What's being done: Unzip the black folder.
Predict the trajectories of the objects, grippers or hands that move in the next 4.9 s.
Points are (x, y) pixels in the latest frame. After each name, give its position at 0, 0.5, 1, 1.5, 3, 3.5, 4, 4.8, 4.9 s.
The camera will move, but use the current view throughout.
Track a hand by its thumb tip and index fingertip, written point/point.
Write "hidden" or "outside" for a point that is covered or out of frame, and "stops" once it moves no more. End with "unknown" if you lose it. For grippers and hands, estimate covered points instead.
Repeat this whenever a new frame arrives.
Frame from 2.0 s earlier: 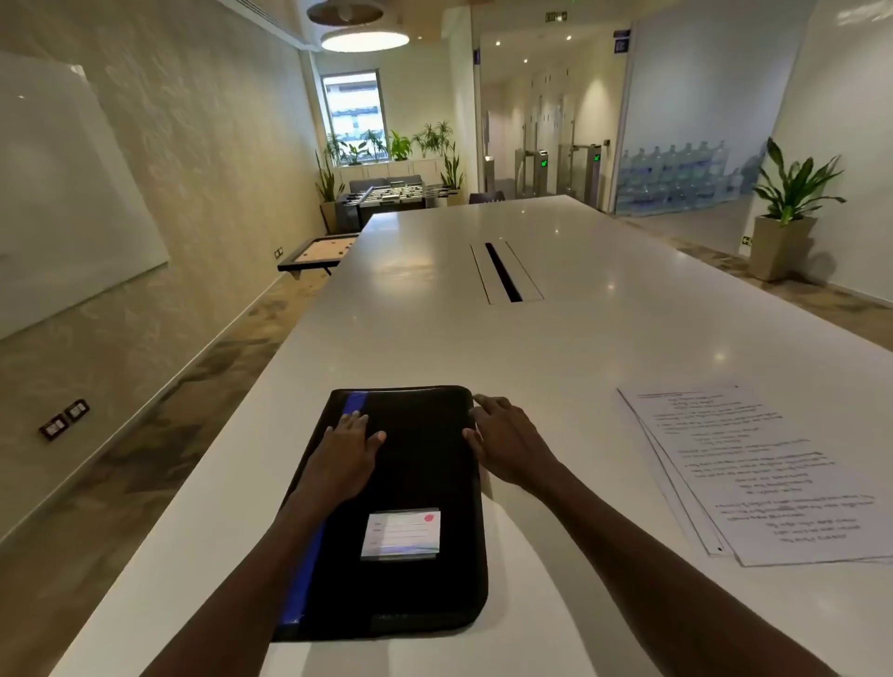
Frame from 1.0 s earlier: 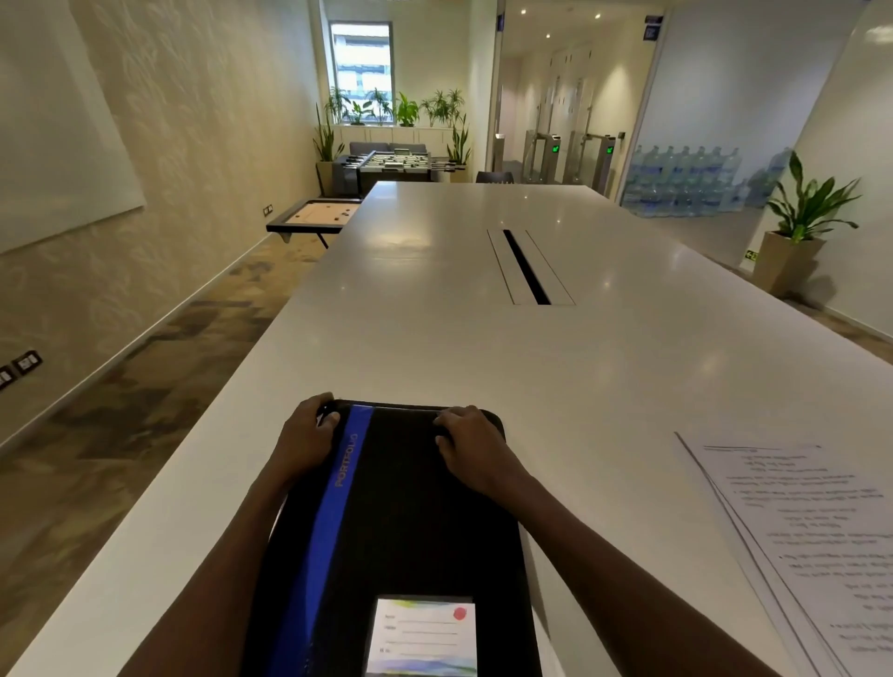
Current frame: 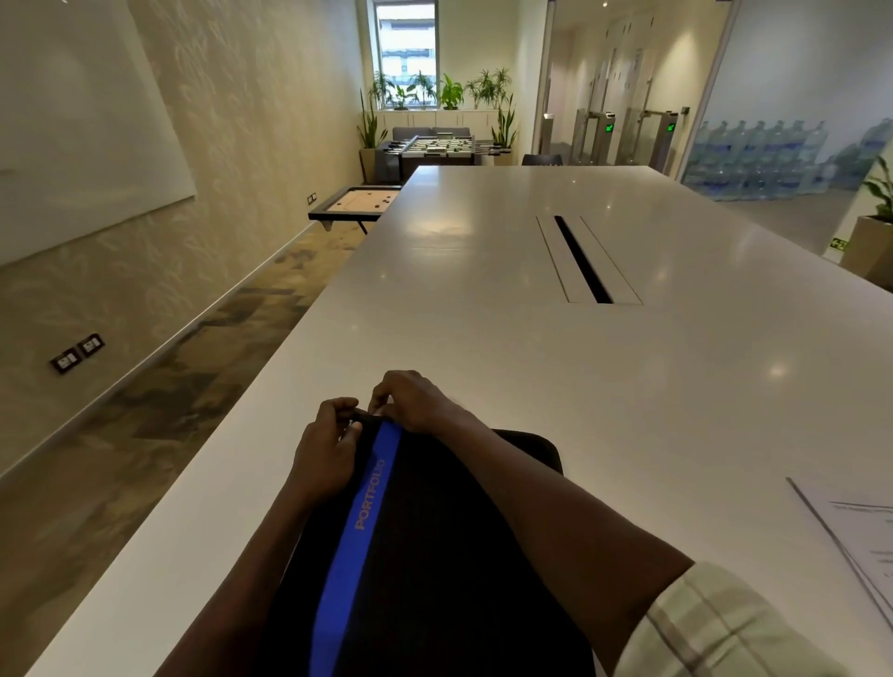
left hand: (352, 421)/(353, 401) (352, 413)/(348, 401) (351, 412)/(345, 410) (352, 416)/(362, 411) (443, 414)/(447, 418) (461, 417)/(459, 425) (460, 418)/(458, 426) (510, 430)/(508, 429) (510, 430)/(508, 430)
right hand: (385, 408)/(374, 411) (387, 411)/(371, 411) (407, 411)/(392, 413) (441, 417)/(425, 419) (497, 422)/(487, 424) (524, 422)/(506, 422) (562, 443)/(551, 444) (576, 468)/(567, 467) (578, 477)/(568, 476)

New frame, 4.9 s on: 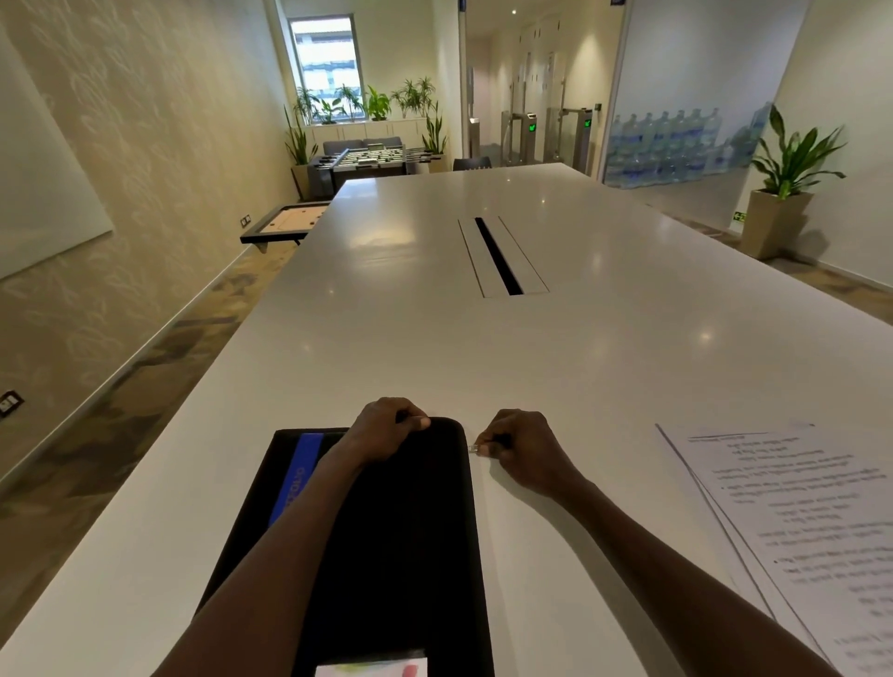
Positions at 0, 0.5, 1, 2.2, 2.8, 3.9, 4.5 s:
black zip folder with blue stripe: (370, 547) (358, 561) (343, 575) (329, 619) (328, 635) (324, 666) (318, 672)
left hand: (423, 419)/(424, 420) (429, 423)/(420, 413) (474, 467)/(428, 447) (461, 591)/(425, 543) (442, 603)/(424, 546) stops
right hand: (484, 450)/(474, 451) (483, 488)/(474, 487) (488, 498)/(474, 494) (497, 614)/(484, 612) outside outside outside

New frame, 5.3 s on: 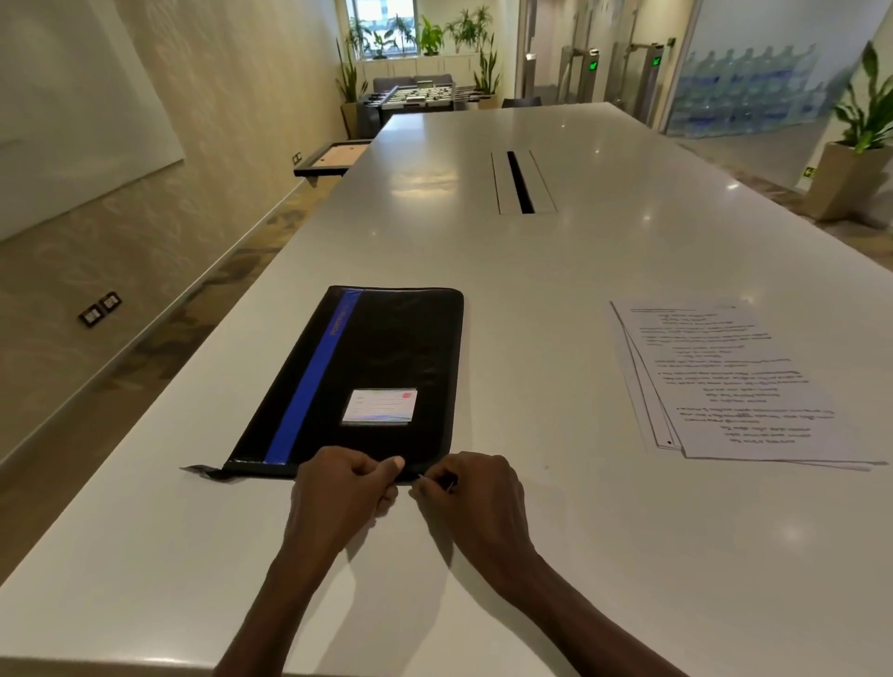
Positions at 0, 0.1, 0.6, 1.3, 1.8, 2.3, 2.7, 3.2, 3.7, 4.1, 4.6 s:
left hand: (400, 457)/(395, 491) (407, 468)/(411, 497) (408, 483)/(418, 497) (380, 492)/(382, 518) (356, 494)/(358, 525) (347, 490)/(352, 516) (353, 495)/(356, 517) (344, 489)/(346, 517) (351, 486)/(357, 489) (357, 492)/(365, 494) (347, 485)/(354, 497)
right hand: (417, 472)/(424, 484) (418, 471)/(422, 486) (435, 441)/(455, 484) (418, 431)/(444, 454) (419, 432)/(447, 458) (417, 431)/(445, 460) (421, 429)/(449, 455) stops

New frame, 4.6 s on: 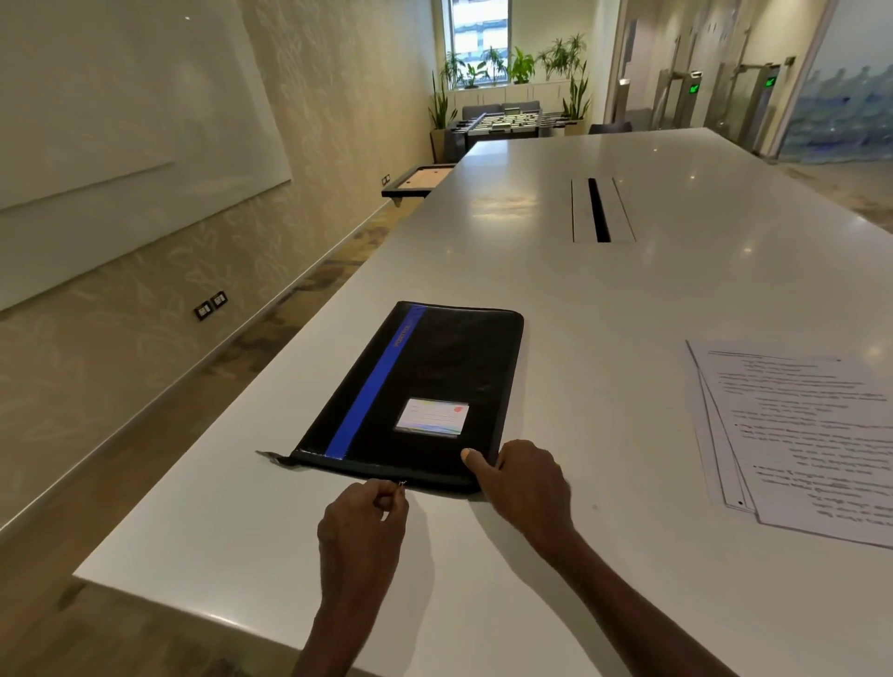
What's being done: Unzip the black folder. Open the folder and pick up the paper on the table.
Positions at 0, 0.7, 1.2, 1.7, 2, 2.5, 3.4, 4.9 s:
black zip folder with blue stripe: (428, 387) (434, 383) (436, 382) (438, 383) (439, 383) (440, 384) (442, 384) (396, 370)
left hand: (395, 492)/(400, 505) (385, 492)/(389, 504) (358, 485)/(363, 496) (314, 477)/(317, 493) (286, 468)/(292, 480) (266, 474)/(269, 480) (386, 491)/(337, 404) (261, 404)/(273, 423)
right hand: (467, 447)/(499, 476) (406, 479)/(417, 469) (415, 481)/(434, 488) (430, 485)/(439, 489) (426, 484)/(438, 489) (423, 484)/(439, 488) (438, 486)/(470, 424) (404, 458)/(422, 426)

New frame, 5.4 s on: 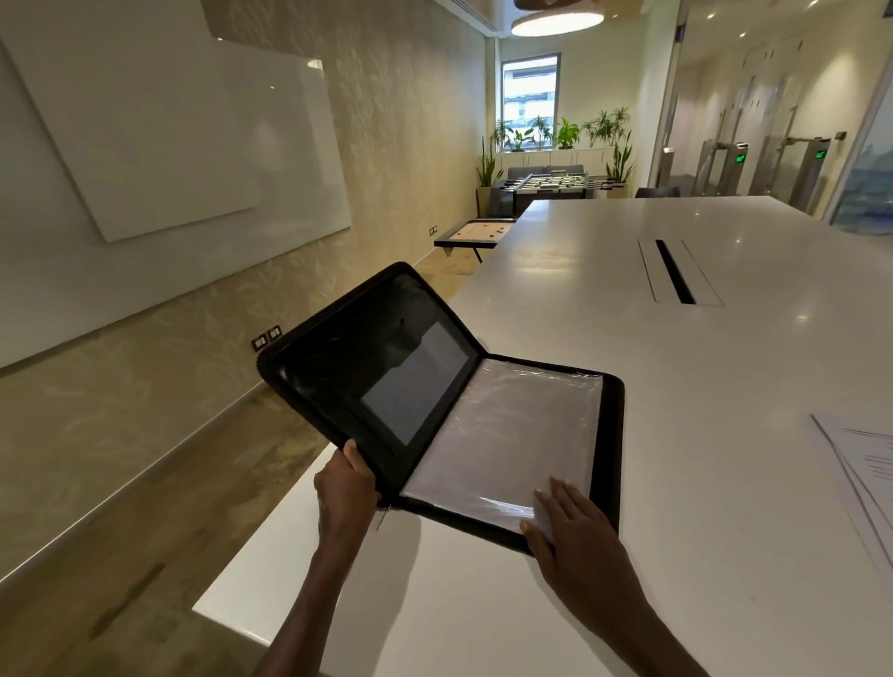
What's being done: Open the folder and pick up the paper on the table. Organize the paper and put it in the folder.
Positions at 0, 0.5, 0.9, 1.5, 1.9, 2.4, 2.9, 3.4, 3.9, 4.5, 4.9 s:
black zip folder with blue stripe: (446, 419) (446, 423) (446, 421) (427, 425) stops
stack of handwritten papers: (862, 482) (862, 482) (862, 482) (862, 482) (862, 482) (862, 482) (862, 482) outside outside outside outside
left hand: (347, 444)/(365, 463) (343, 457)/(364, 482) (404, 476)/(342, 463) (532, 464)/(506, 432) (640, 464)/(623, 443) (818, 498)/(781, 474) outside/(852, 463) outside/(876, 513) outside/(870, 509) outside/(880, 514) outside
right hand: (526, 520)/(535, 485) (526, 521)/(535, 488) (528, 519)/(534, 484) (575, 501)/(584, 459) (701, 494)/(707, 453) (892, 519)/outside outside outside outside outside outside

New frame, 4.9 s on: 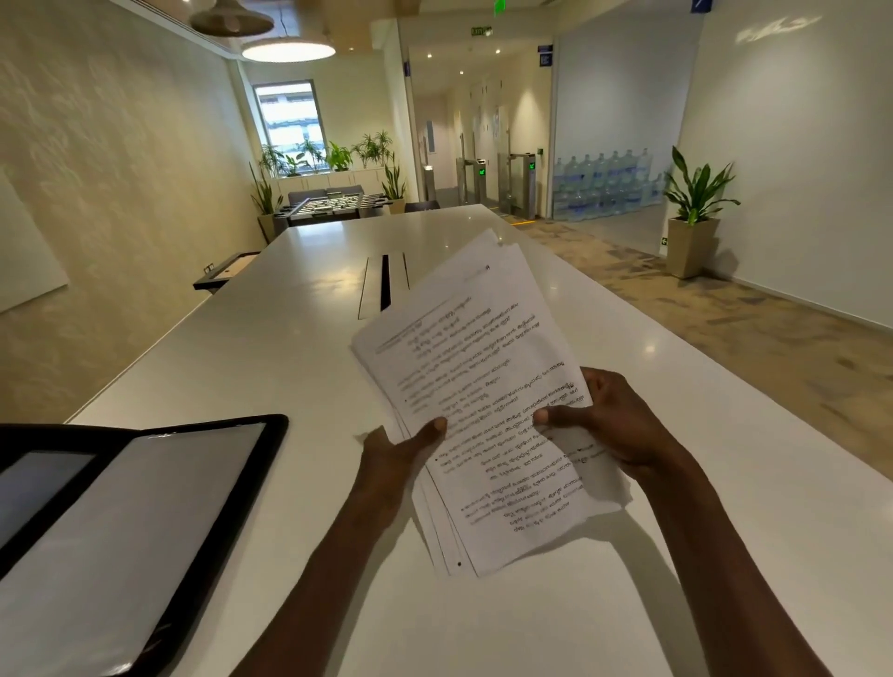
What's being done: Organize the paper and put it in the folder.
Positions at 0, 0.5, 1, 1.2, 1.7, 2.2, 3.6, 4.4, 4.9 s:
stack of handwritten papers: (486, 402) (478, 389) (485, 390) (483, 378) (492, 384) (491, 381) (491, 378) (498, 430) (501, 416)
left hand: (449, 426)/(436, 408) (436, 394)/(413, 379) (462, 401)/(440, 383) (459, 391)/(437, 371) (463, 392)/(443, 374) (472, 409)/(455, 389) (411, 399)/(403, 381) (431, 431)/(415, 408) (441, 431)/(422, 417)
right hand: (538, 420)/(535, 393) (530, 410)/(534, 386) (519, 402)/(531, 374) (524, 390)/(538, 363) (534, 388)/(544, 362) (531, 395)/(541, 371) (595, 407)/(600, 385) (576, 425)/(575, 396) (570, 426)/(574, 400)

